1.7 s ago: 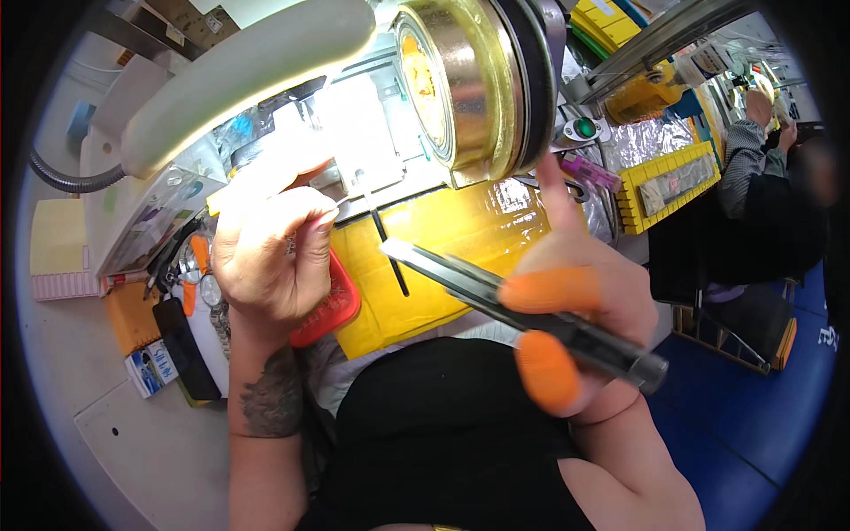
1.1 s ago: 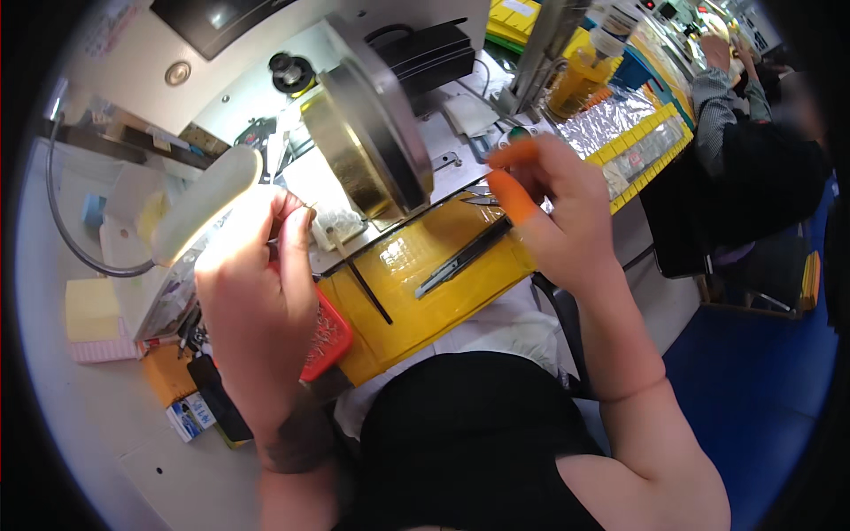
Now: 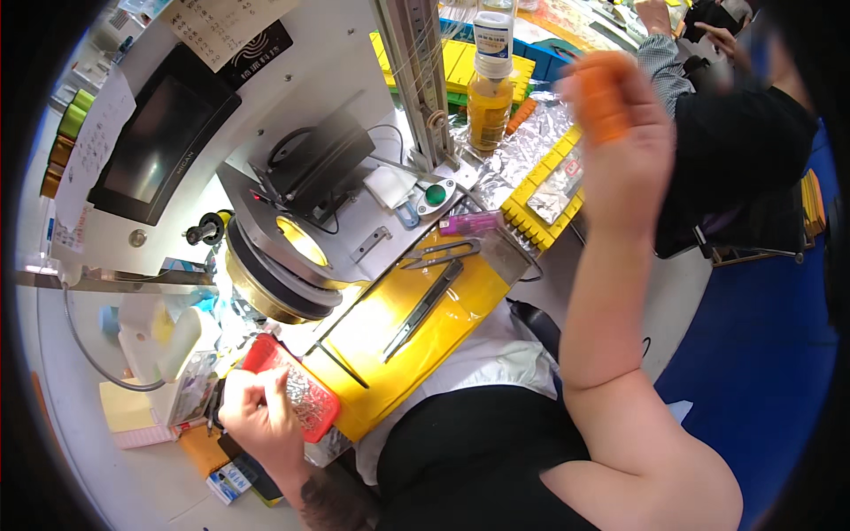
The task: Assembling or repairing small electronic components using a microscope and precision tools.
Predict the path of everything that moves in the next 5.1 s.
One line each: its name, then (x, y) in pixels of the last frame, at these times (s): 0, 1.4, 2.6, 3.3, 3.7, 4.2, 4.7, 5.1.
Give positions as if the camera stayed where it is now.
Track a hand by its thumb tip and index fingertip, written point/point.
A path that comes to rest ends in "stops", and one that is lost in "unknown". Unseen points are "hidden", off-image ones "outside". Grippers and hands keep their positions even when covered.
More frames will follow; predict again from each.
left hand: (278, 370)/(279, 386) (304, 394)/(303, 398) (293, 449)/(289, 449) (286, 445)/(289, 452) (284, 445)/(286, 453) (316, 443)/(305, 440) (354, 365)/(281, 300) (322, 336)/(313, 299)

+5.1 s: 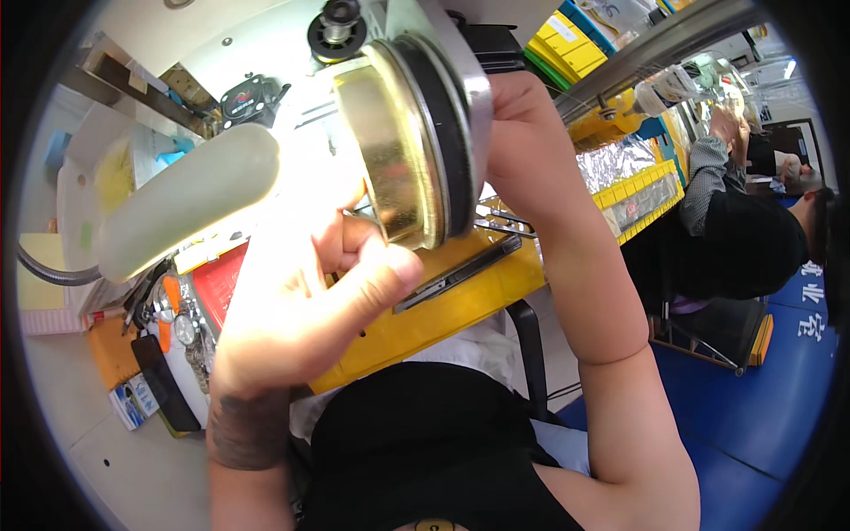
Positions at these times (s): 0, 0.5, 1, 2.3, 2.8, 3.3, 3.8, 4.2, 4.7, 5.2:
left hand: (413, 263)/(391, 202) (216, 292)/(209, 297) (222, 268)/(216, 272) (262, 265)/(268, 272) (224, 260)/(226, 271) (153, 210)/(154, 196) (205, 262)/(202, 251) (223, 305)/(216, 281) (199, 292)/(195, 284) (184, 274)/(179, 270)
right hand: (447, 130)/(411, 121) (477, 144)/(449, 134) (273, 236)/(275, 231) (278, 353)/(277, 335) (262, 353)/(258, 333) (310, 373)/(308, 361) (341, 355)/(344, 345) (351, 419)/(343, 414) (358, 412)/(353, 407) (352, 405)/(350, 399)

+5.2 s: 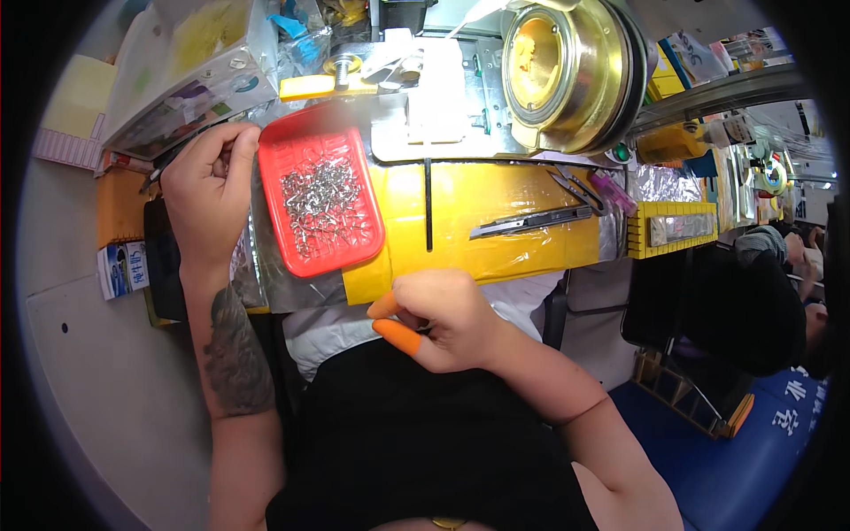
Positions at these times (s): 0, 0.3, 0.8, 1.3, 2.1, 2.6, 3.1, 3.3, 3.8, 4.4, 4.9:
left hand: (251, 132)/(247, 128) (264, 150)/(260, 149) (285, 198)/(286, 180) (296, 191)/(290, 188) (283, 191)/(285, 187) (287, 185)/(283, 184) (381, 47)/(382, 35) (362, 27)/(369, 34) (356, 81)/(386, 36) (345, 108)/(390, 44) (387, 128)/(351, 26)
right hand: (386, 326)/(389, 318) (384, 317)/(390, 311) (358, 318)/(359, 305) (344, 292)/(347, 280) (320, 206)/(328, 193) (322, 197)/(331, 189) (437, 61)/(427, 61) (424, 67)/(424, 53) (417, 54)/(414, 62) (419, 62)/(413, 66) (390, 81)/(393, 60)

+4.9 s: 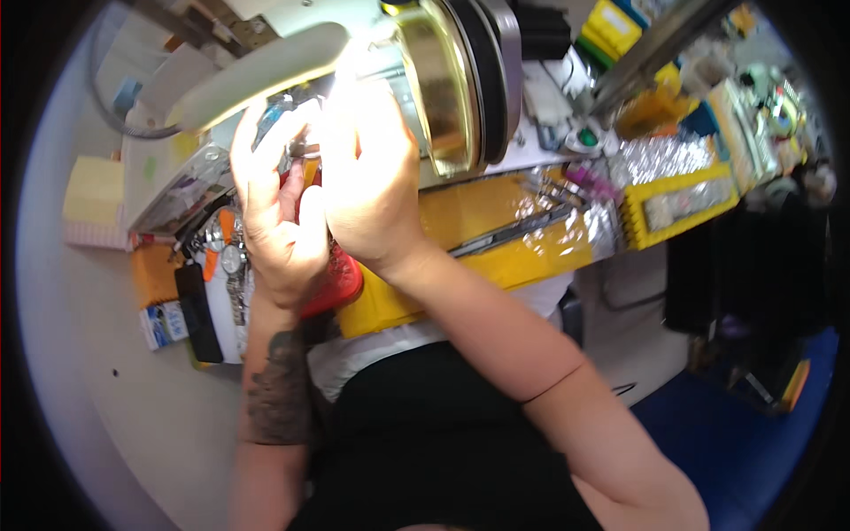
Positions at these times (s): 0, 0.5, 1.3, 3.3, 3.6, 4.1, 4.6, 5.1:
left hand: (330, 189)/(274, 115) (424, 213)/(420, 189) (276, 172)/(275, 175) (197, 333)/(192, 341) (259, 206)/(250, 187) (307, 131)/(323, 120) (301, 116)/(278, 128) (343, 257)/(334, 231)
right hand: (320, 149)/(318, 130) (569, 146)/(568, 121) (560, 80)/(545, 66) (376, 315)/(384, 304) (335, 202)/(338, 167) (340, 179)/(342, 162) (351, 160)/(345, 154) (349, 147)/(339, 130)

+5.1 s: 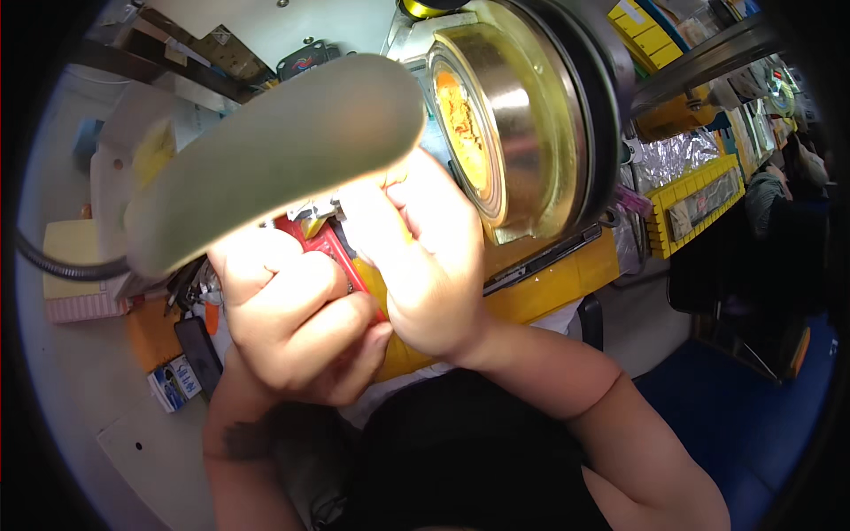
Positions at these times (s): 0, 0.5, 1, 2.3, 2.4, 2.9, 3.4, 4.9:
thin black stick tool: hidden hidden hidden (484, 331) (481, 347) (460, 309) (415, 280) (445, 267)
black thread snips: (585, 213) (585, 213) (585, 213) (585, 213) (585, 213) (585, 213) (585, 213) (618, 193)
left hand: (374, 328)/(357, 303) (308, 136)/(326, 99) (281, 159)/(297, 127) (334, 246)/(328, 238) (335, 246)/(327, 239) (334, 248)/(323, 242) (332, 243)/(323, 241) (260, 209)/(250, 210)
right hand: (359, 197)/(340, 173) (340, 151)/(331, 141) (404, 315)/(382, 275) (452, 308)/(456, 300) (448, 344)/(458, 335) (443, 313)/(439, 299) (462, 294)/(439, 273) (626, 195)/(623, 191)

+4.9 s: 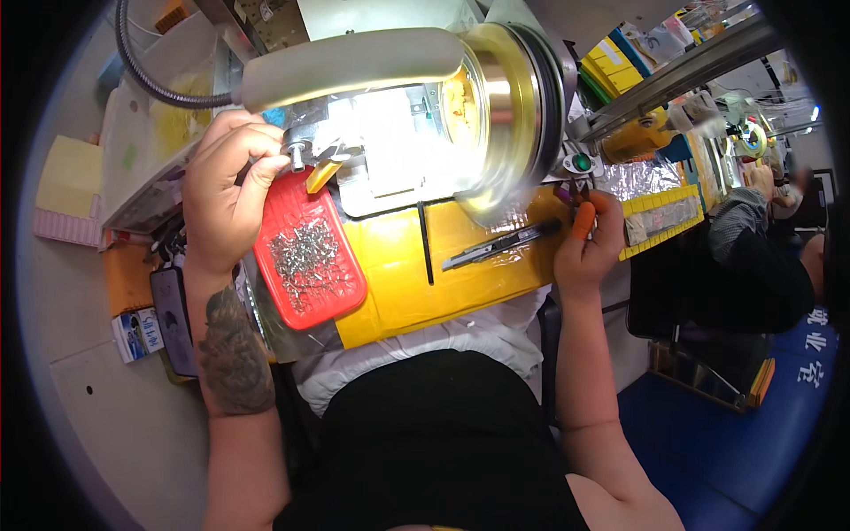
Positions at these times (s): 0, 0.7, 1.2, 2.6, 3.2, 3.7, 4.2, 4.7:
black thread snips: (580, 202) (598, 207) (594, 201) (597, 206) (595, 238) (378, 265) (394, 195) (386, 191)
left hand: (281, 154)/(272, 153) (273, 200)/(263, 195) (312, 163)/(312, 125) (294, 153)/(293, 145) (285, 156)/(281, 156) (224, 162)/(228, 160) (201, 158)/(224, 148) (266, 204)/(262, 197)
right hand: (587, 202)/(585, 200) (607, 209)/(602, 199) (606, 206)/(599, 199) (597, 209)/(600, 203) (582, 226)/(596, 220) (379, 278)/(352, 262) (400, 159)/(377, 209) (390, 148)/(371, 200)

